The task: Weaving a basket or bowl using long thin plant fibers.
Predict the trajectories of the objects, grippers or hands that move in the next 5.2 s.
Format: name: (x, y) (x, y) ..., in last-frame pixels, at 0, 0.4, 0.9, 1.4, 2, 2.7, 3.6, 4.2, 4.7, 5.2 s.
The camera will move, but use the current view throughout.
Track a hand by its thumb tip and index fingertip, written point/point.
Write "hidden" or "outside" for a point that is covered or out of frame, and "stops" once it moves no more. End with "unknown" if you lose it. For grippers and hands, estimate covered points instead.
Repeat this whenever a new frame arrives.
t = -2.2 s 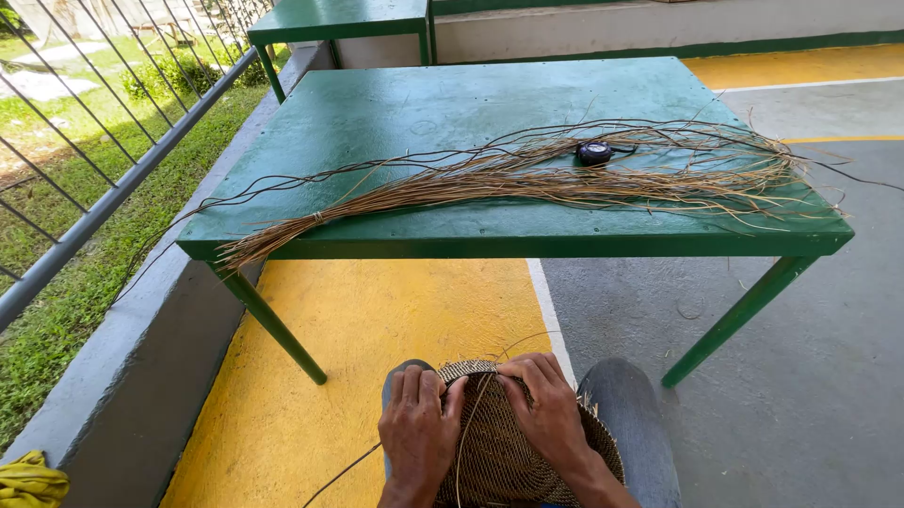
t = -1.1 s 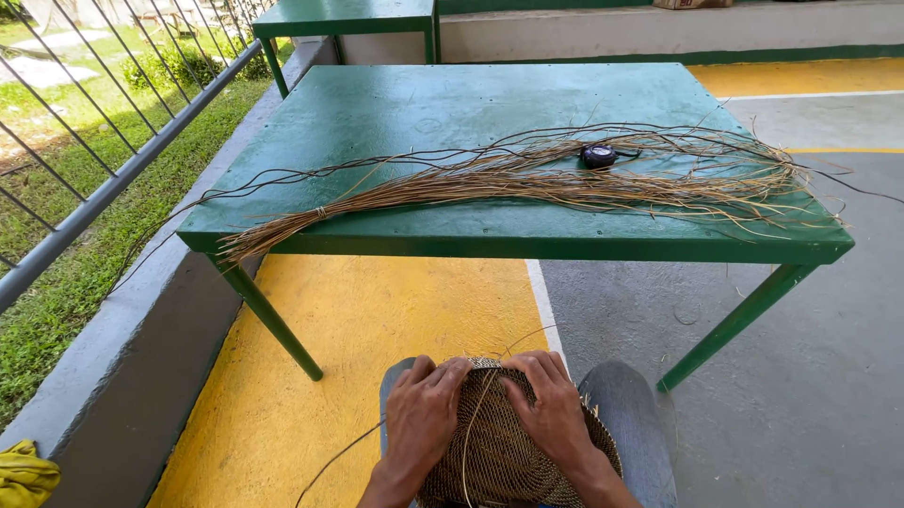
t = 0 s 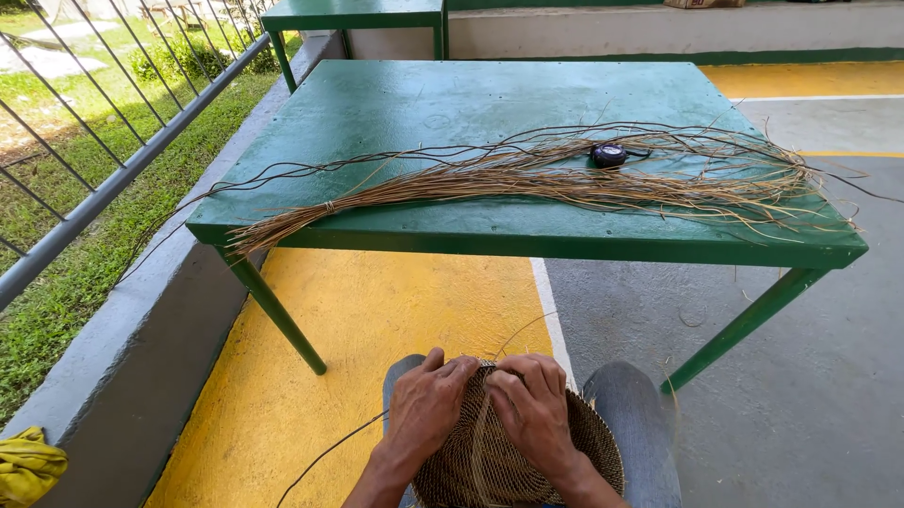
light tan weaving strand: (480, 421) (496, 308) (470, 306) (485, 344) (504, 392) (497, 392) (485, 401) (474, 340) (466, 413) (457, 421)
left hand: (462, 382)/(473, 362) (453, 388)/(482, 356) (452, 388)/(481, 359) (454, 387)/(479, 360) (450, 389)/(463, 365) (452, 388)/(462, 367) (456, 381)/(460, 366) (447, 392)/(474, 361) (442, 388)/(470, 361) (442, 384)/(466, 357)
right hand: (489, 388)/(492, 376) (482, 349)/(485, 348) (481, 385)/(484, 370) unknown

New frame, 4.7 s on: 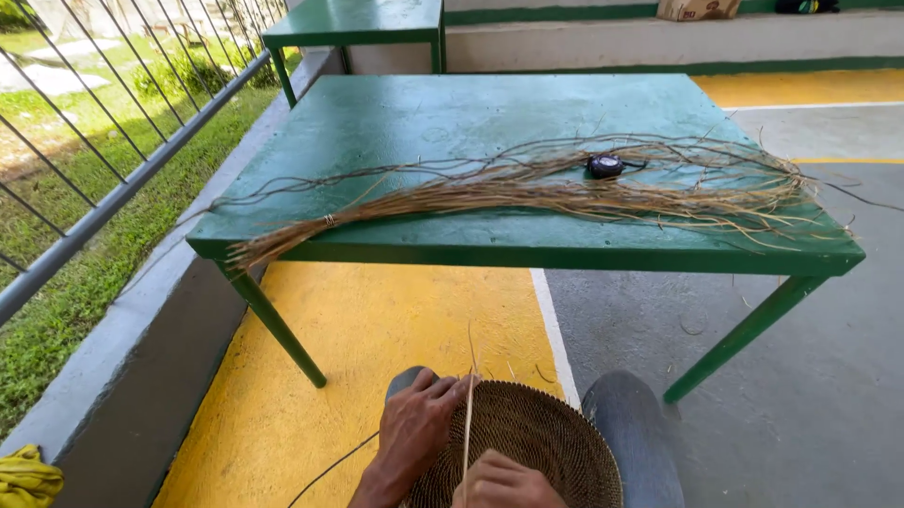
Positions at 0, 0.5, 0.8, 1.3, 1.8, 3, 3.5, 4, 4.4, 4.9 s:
light tan weaving strand: (468, 430) (459, 438) (473, 410) (474, 391) (456, 429) hidden (465, 416) (489, 414) (468, 405) (453, 425)
left hand: (444, 405)/(471, 377) (444, 401)/(468, 374) (453, 409)/(471, 377) (453, 412)/(472, 382) (455, 399)/(469, 378) (453, 396)/(453, 389) (451, 399)/(455, 388) (456, 398)/(456, 385) (452, 400)/(454, 384) (448, 399)/(450, 390)
right hand: (466, 481)/(466, 482) outside/(458, 506) (471, 451)/(465, 441) (480, 441)/(471, 429) outside unknown

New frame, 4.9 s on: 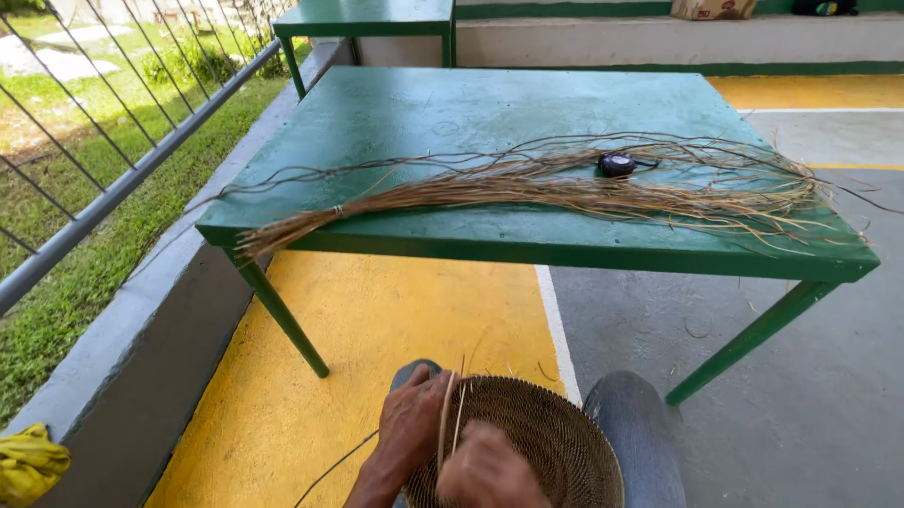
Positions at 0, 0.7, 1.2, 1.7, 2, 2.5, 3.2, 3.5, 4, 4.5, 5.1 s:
woven fiber basket: (517, 446) (516, 451) (517, 454) (517, 450) (509, 453) (506, 451) (502, 453) (505, 449) (512, 446) (501, 447) (500, 452)
light tan weaving strand: (455, 416) (459, 421) (458, 419) (458, 418) (463, 426) (478, 425) (522, 304) (456, 307) (459, 406) (445, 416) (502, 411)
left hand: (450, 390)/(453, 381) (455, 391)/(455, 382) (454, 390)/(453, 384) (448, 391)/(447, 381) (456, 390)/(455, 379) (471, 388)/(475, 370) (465, 388)/(480, 365) (462, 379)/(477, 367) (460, 380)/(473, 365) (456, 394)/(472, 369) (459, 391)/(465, 358)
right hand: (461, 465)/(456, 466) outside/(435, 488) unknown

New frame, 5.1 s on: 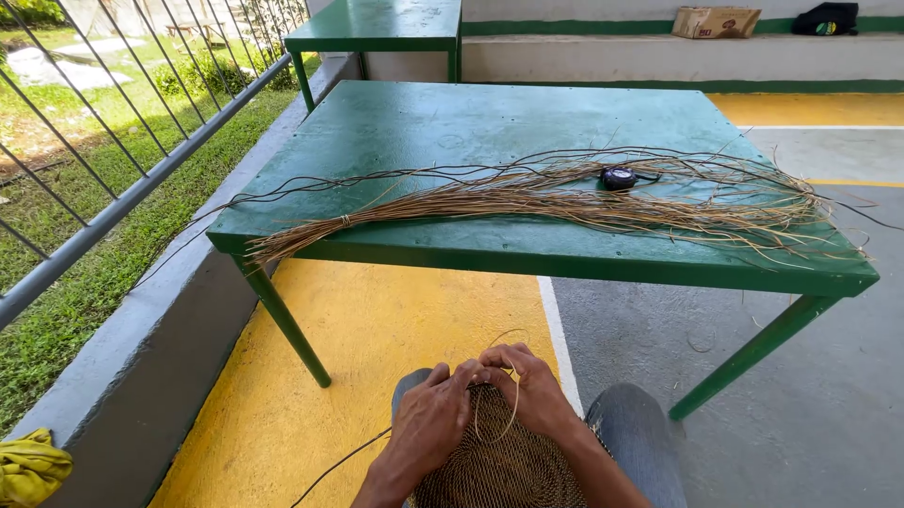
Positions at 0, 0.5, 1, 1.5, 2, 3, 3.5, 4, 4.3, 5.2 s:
light tan weaving strand: (508, 416) (483, 367) (477, 396) (475, 390) (474, 398) (469, 397) (471, 403) (472, 402) (470, 402) (475, 409)
left hand: (467, 395)/(473, 363) (463, 392)/(469, 376) (463, 394)/(467, 380) (459, 396)/(459, 386) (457, 401)/(458, 389) stops
right hand: (480, 373)/(477, 369) (520, 361)/(520, 343) (499, 393)/(498, 380) (510, 397)/(513, 369) (522, 401)/(523, 387) (554, 414)/(552, 398) (540, 416)/(543, 392) (547, 411)/(540, 394) (546, 414)/(539, 395) (460, 489)/(458, 468)

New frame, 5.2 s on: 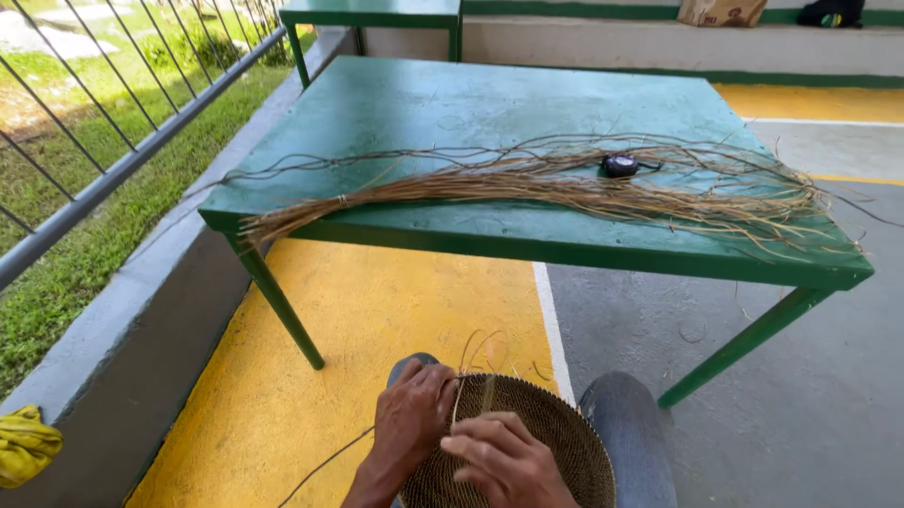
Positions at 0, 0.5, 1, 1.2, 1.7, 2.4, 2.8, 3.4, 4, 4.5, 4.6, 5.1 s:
light tan weaving strand: (472, 395) (464, 405) (457, 414) (462, 381) (445, 323) (444, 285) (428, 290) (437, 397) (484, 395) (484, 381) (473, 385) (492, 337)
dark core strand: (331, 459) (331, 455) (333, 456) (334, 457) (335, 458) (338, 458) (339, 462) (336, 458) (329, 467) (329, 467) (329, 466) (320, 443)
left hand: (455, 383)/(450, 380) (455, 379)/(449, 378) (453, 379)/(447, 377) (454, 380)/(448, 377) (459, 380)/(448, 388) (445, 387)/(460, 361) (445, 391)/(457, 360) (444, 392)/(450, 377) (445, 385)/(447, 358) (444, 387)/(444, 362) (445, 385)/(447, 361) (462, 368)/(465, 356)

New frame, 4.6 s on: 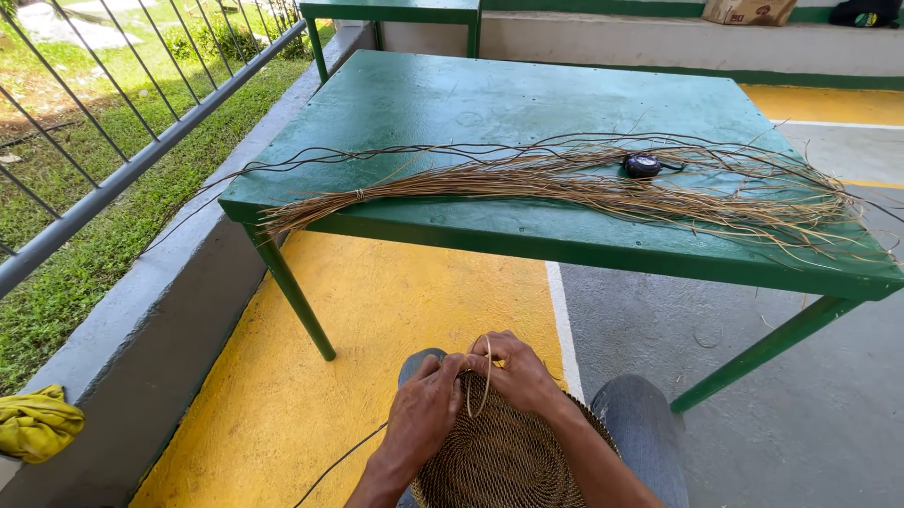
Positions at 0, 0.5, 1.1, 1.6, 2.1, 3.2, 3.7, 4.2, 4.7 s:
woven fiber basket: (508, 449) (520, 439) (532, 428) (535, 430) (530, 430) (520, 431) (524, 431) (534, 438) (533, 438)
light tan weaving strand: (486, 384) (507, 337) (568, 394) (576, 395) (575, 394) (577, 391) (572, 376) stops
dark core strand: (342, 457) (334, 433) (336, 386) (343, 405) (335, 386) (329, 320) (337, 313) (344, 322) (350, 328)
left hand: (459, 382)/(461, 359) (476, 366)/(480, 355) (509, 372)/(497, 353) (520, 381)/(510, 379) (510, 381)/(506, 353) (492, 345)/(491, 343) (525, 360)/(515, 349) (530, 358)/(527, 348) (532, 357)/(535, 353)
right hand: (469, 359)/(471, 368) (553, 340)/(551, 332) (568, 387)/(574, 371) (560, 382)/(567, 374) (557, 384)/(562, 375) (565, 384)/(544, 358) (560, 374)/(569, 356) (564, 381)/(565, 367) (555, 377)/(561, 362)

